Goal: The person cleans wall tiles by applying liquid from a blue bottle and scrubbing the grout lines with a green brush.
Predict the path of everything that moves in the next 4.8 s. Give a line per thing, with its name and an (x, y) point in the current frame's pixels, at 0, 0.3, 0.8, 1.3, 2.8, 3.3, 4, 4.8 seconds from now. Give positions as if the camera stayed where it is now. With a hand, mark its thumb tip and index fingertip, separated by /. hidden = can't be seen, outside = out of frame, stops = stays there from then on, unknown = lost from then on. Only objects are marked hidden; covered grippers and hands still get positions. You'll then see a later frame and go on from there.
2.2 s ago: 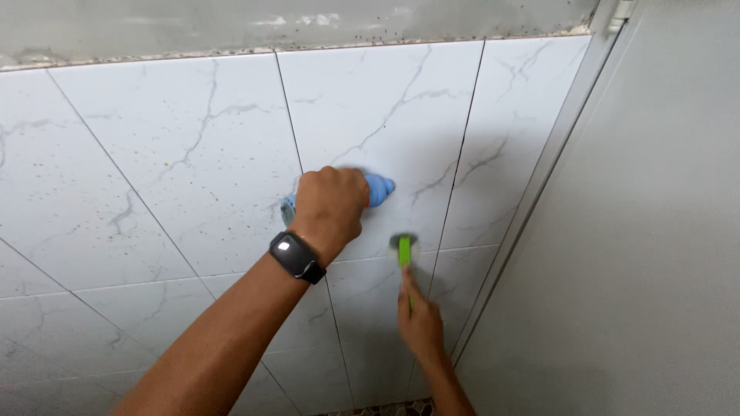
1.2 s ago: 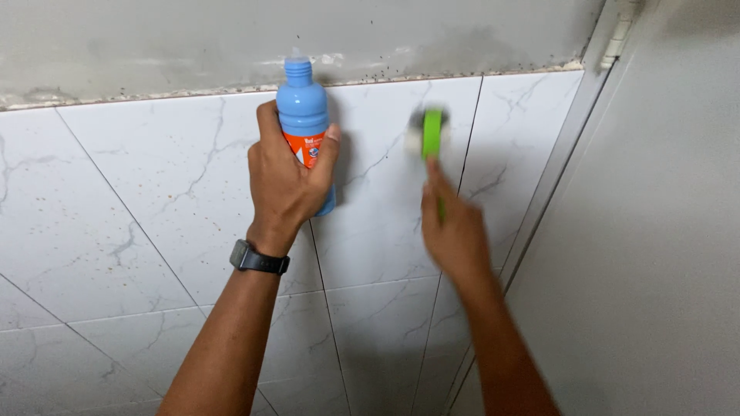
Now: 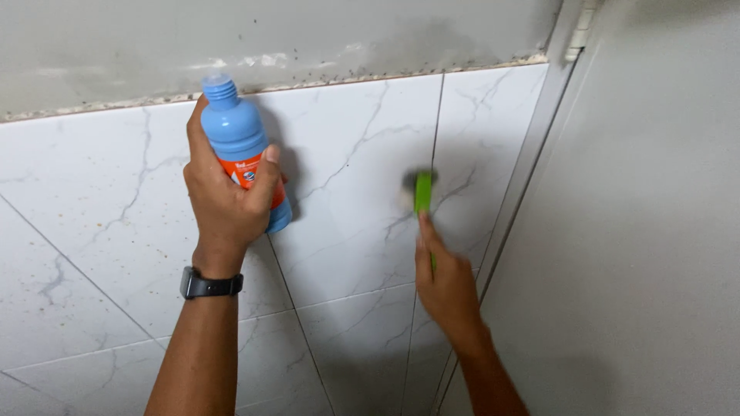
green scrub brush: (424, 217) (425, 156) (429, 153) (416, 222) (424, 187) (418, 209) (386, 232) (371, 208)
left hand: (274, 145)/(217, 91) (270, 146)/(215, 96) (273, 148)/(214, 93) (267, 138)/(202, 83) (273, 142)/(211, 84) (274, 143)/(210, 86) (270, 140)/(200, 87) (275, 144)/(198, 92)
right hand: (418, 246)/(425, 214) (420, 187)/(431, 149) (419, 185)/(426, 148) (415, 246)/(419, 212) (419, 214)/(425, 181) (413, 236)/(422, 202) (384, 259)/(390, 228) (369, 236)/(374, 203)

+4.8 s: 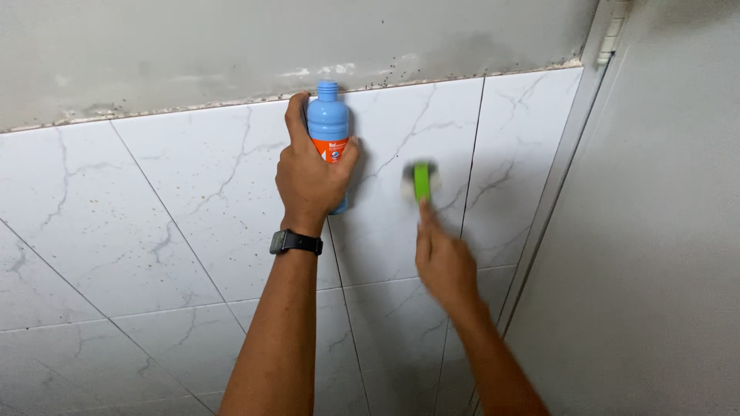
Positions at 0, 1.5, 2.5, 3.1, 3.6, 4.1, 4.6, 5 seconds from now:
blue cleaner bottle with orange label: (330, 148) (328, 151) (289, 152) (281, 151) (283, 147) (291, 146) (286, 146) (284, 150)
green scrub brush: (424, 206) (459, 126) (389, 131) (349, 203) (339, 135) (343, 126) (346, 159) (344, 176)
left hand: (355, 141)/(302, 95) (351, 145)/(300, 94) (307, 148)/(260, 91) (304, 143)/(258, 93) (305, 139)/(258, 92) (311, 146)/(264, 89) (307, 147)/(261, 89) (304, 146)/(257, 91)
right hand: (421, 230)/(427, 202) (453, 151)/(462, 122) (377, 163)/(380, 126) (347, 230)/(349, 196) (335, 167)/(335, 127) (339, 155)/(339, 118) (344, 185)/(343, 151) (342, 204)/(342, 166)

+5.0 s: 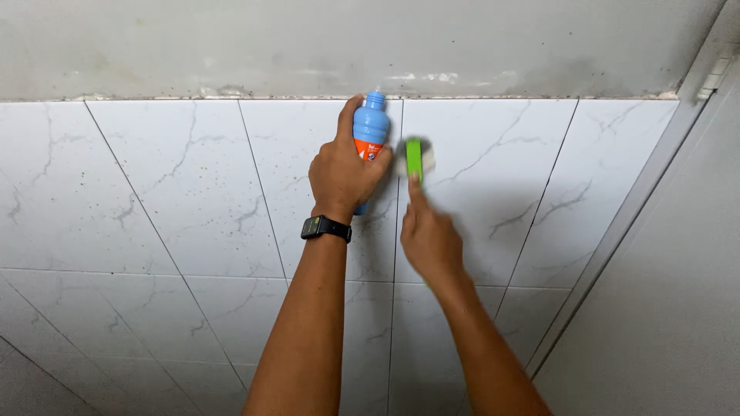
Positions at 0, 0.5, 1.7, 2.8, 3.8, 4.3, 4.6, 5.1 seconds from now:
blue cleaner bottle with orange label: (368, 150) (370, 153) (366, 150) (350, 150) (357, 140) stops
green scrub brush: (415, 184) (421, 153) (422, 127) (400, 211) (424, 129) (411, 220) (426, 131) (433, 146)
left hand: (386, 150)/(356, 95) (388, 152)/(360, 97) (381, 153)/(358, 97) (371, 149)/(342, 109) (376, 137)/(346, 102) (373, 136)/(344, 95) stops
right hand: (408, 209)/(414, 174) (412, 177)/(418, 142) (415, 150)/(421, 119) (412, 156)/(421, 121) (417, 157)/(424, 122) (415, 173)/(422, 142) (418, 159)/(425, 125) (427, 167)/(435, 136)

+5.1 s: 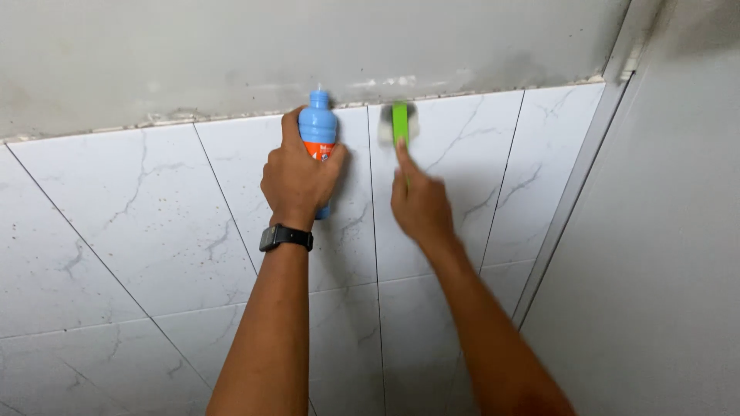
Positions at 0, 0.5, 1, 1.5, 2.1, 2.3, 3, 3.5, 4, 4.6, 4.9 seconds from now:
blue cleaner bottle with orange label: (319, 151) (317, 148) (313, 142) (315, 143) (310, 139) (311, 145) (312, 140) (316, 140) (320, 148) (320, 151) (345, 167)
green scrub brush: (401, 149) (404, 240) (404, 236) (441, 126) (443, 132) (442, 167) (468, 146) (488, 139) (482, 248) (486, 224) (498, 174)
left hand: (339, 147)/(302, 108) (338, 146)/(302, 108) (335, 142)/(300, 109) (340, 140)/(301, 109) (336, 133)/(296, 102) (335, 138)/(298, 106) (337, 131)/(298, 98) (342, 130)/(303, 95) (344, 139)/(306, 100) (344, 145)/(302, 102) (368, 154)/(336, 142)
right hand: (398, 172)/(402, 139) (400, 261)/(405, 237) (402, 244)/(407, 220) (436, 155)/(445, 121) (436, 168)/(438, 134) (437, 209)/(443, 179) (460, 164)/(467, 129) (480, 174)/(486, 145) (477, 264)/(484, 241) (480, 242)/(491, 215) (491, 193)/(502, 165)

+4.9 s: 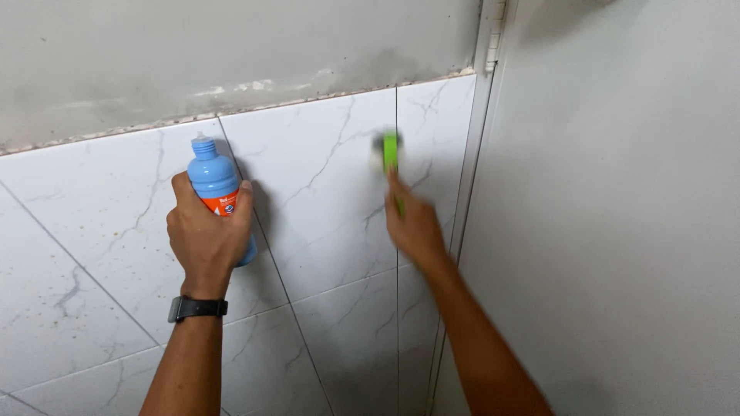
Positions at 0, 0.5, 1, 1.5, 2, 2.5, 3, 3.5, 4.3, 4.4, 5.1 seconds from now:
blue cleaner bottle with orange label: (222, 202) (273, 236) (314, 303) (336, 358) (334, 378) (326, 371) (326, 375) (340, 275) (326, 343) (323, 356) (328, 367)
green scrub brush: (392, 174) (396, 268) (399, 237) (399, 218) (396, 317) (391, 324) (385, 232) (405, 268) (379, 228) (377, 258) (384, 266)
left hand: (246, 183)/(205, 177) (290, 220)/(255, 209) (332, 285)/(307, 286) (345, 337)/(329, 341) (343, 355)/(327, 362) (340, 349)/(327, 351) (336, 362)/(316, 357) (348, 277)/(336, 260) (336, 332)/(323, 321) (330, 346)/(323, 337) (326, 356)/(328, 351)
right hand: (389, 195)/(395, 164) (394, 284)/(398, 259) (394, 253)/(399, 226) (395, 240)/(401, 212) (409, 333)/(400, 312) (397, 338)/(396, 325) (392, 253)/(384, 263) (415, 289)/(405, 281) (384, 250)/(381, 229) (383, 279)/(380, 259) (387, 287)/(386, 266)

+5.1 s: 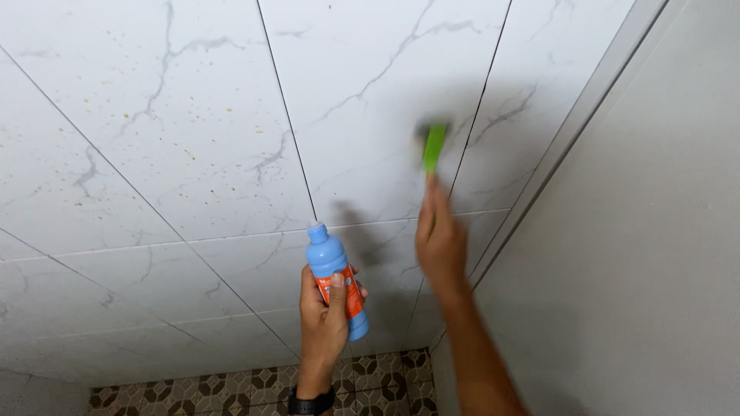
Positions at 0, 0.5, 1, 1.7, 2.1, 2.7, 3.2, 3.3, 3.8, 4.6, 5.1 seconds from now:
blue cleaner bottle with orange label: (336, 282) (350, 276) (350, 277) (346, 285) (338, 291) (297, 307) (264, 316) (259, 318) (243, 326) stops
green scrub brush: (430, 176) (456, 127) (439, 210) (449, 205) (415, 201) (379, 175) (324, 113) (316, 141) (285, 138) (280, 167) (282, 156)
left hand: (336, 272)/(341, 263) (353, 267)/(355, 260) (354, 268)/(355, 261) (348, 275)/(351, 269) (340, 280)/(344, 273) (298, 293)/(306, 284) (259, 301)/(273, 293) (254, 302)/(269, 294) (235, 310)/(253, 299) (228, 313)/(243, 302) (233, 316)/(248, 306)
right hand: (427, 203)/(433, 176) (451, 157)/(461, 128) (435, 233)/(441, 211) (450, 226)/(454, 204) (412, 224)/(420, 197) (374, 200)/(383, 169) (322, 148)/(328, 111) (314, 173)/(319, 135) (285, 168)/(287, 133) (278, 196)/(282, 163) (279, 183)/(282, 150)

